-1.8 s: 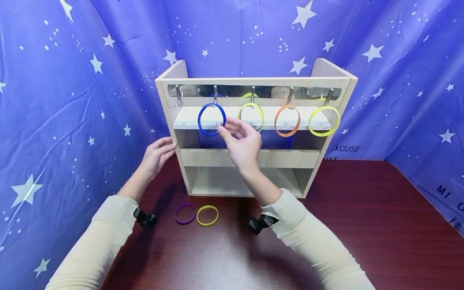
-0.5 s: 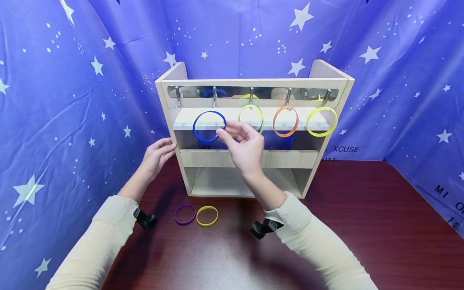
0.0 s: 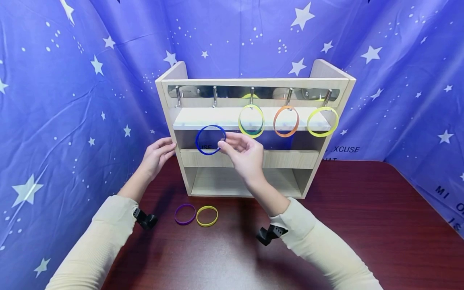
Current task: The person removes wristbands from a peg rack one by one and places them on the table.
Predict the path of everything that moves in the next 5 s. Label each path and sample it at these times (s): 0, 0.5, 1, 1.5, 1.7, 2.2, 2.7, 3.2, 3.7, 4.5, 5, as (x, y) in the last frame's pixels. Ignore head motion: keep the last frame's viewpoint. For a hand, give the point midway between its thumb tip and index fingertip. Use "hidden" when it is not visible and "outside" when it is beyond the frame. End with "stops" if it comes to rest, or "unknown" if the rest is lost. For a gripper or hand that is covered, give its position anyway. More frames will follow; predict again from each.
blue wristband: (210, 139) (214, 151) (218, 159) (221, 165) (222, 167) (224, 173) (227, 182) (227, 191) (229, 204) (228, 215) (228, 216)
right hand: (224, 140) (227, 151) (230, 159) (233, 165) (234, 167) (235, 174) (238, 183) (239, 193) (241, 205) (239, 215) (239, 215)

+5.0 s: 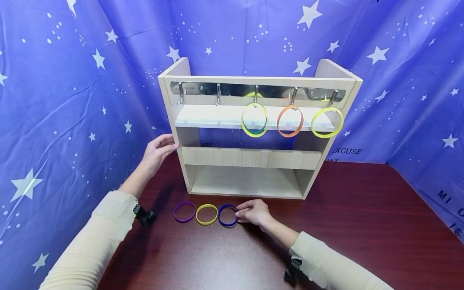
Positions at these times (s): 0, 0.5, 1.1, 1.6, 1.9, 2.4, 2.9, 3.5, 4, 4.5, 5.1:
right hand: (239, 214) (239, 214) (246, 200) (253, 182) (257, 171) (263, 154) (269, 139) (271, 129) (269, 126) (265, 127) (269, 121)

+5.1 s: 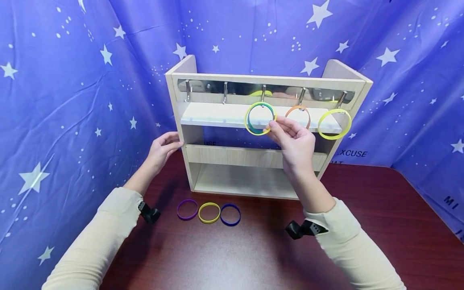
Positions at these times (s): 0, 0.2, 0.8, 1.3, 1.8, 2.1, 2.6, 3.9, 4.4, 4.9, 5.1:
yellow wristband: (260, 118) (262, 117) (259, 124) (257, 137) (254, 150) (253, 156) (252, 163) (251, 186) (251, 197) (252, 209) (252, 212)
right hand: (276, 121) (277, 120) (277, 127) (272, 139) (270, 150) (267, 155) (265, 163) (265, 186) (264, 197) (265, 210) (265, 212)

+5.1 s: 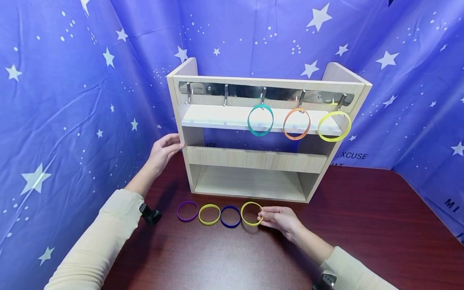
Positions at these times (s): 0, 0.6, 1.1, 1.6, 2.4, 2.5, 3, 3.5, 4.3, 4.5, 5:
right hand: (265, 214) (264, 218) (263, 219) (263, 219) (268, 210) (268, 208) (271, 191) (277, 179) (279, 159) (277, 153) (280, 140)

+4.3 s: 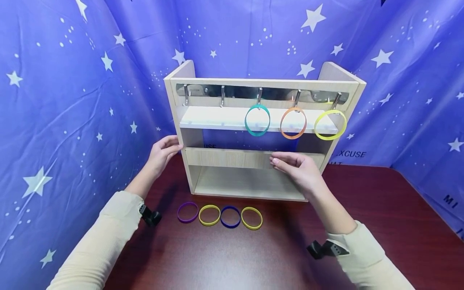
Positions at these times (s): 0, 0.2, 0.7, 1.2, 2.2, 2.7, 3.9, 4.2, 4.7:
teal wristband: (257, 120) (257, 120) (257, 120) (257, 120) (257, 122) (255, 122) (261, 125) (259, 134) (255, 151)
right hand: (276, 159) (274, 153) (277, 139) (275, 131) (269, 129) (268, 126) (277, 125) (275, 133) (271, 148)

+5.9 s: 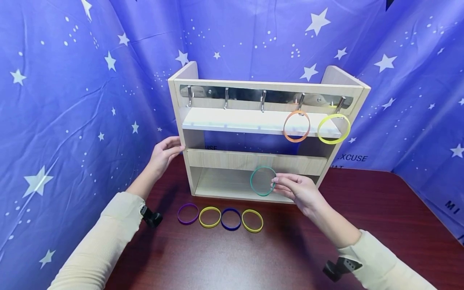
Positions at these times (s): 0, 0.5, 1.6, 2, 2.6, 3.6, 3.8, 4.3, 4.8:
teal wristband: (263, 181) (265, 190) (270, 213) (273, 217) (274, 223) stops
right hand: (280, 179) (281, 188) (282, 212) (286, 217) (287, 222) (288, 222) (289, 219) (293, 196) (296, 183)

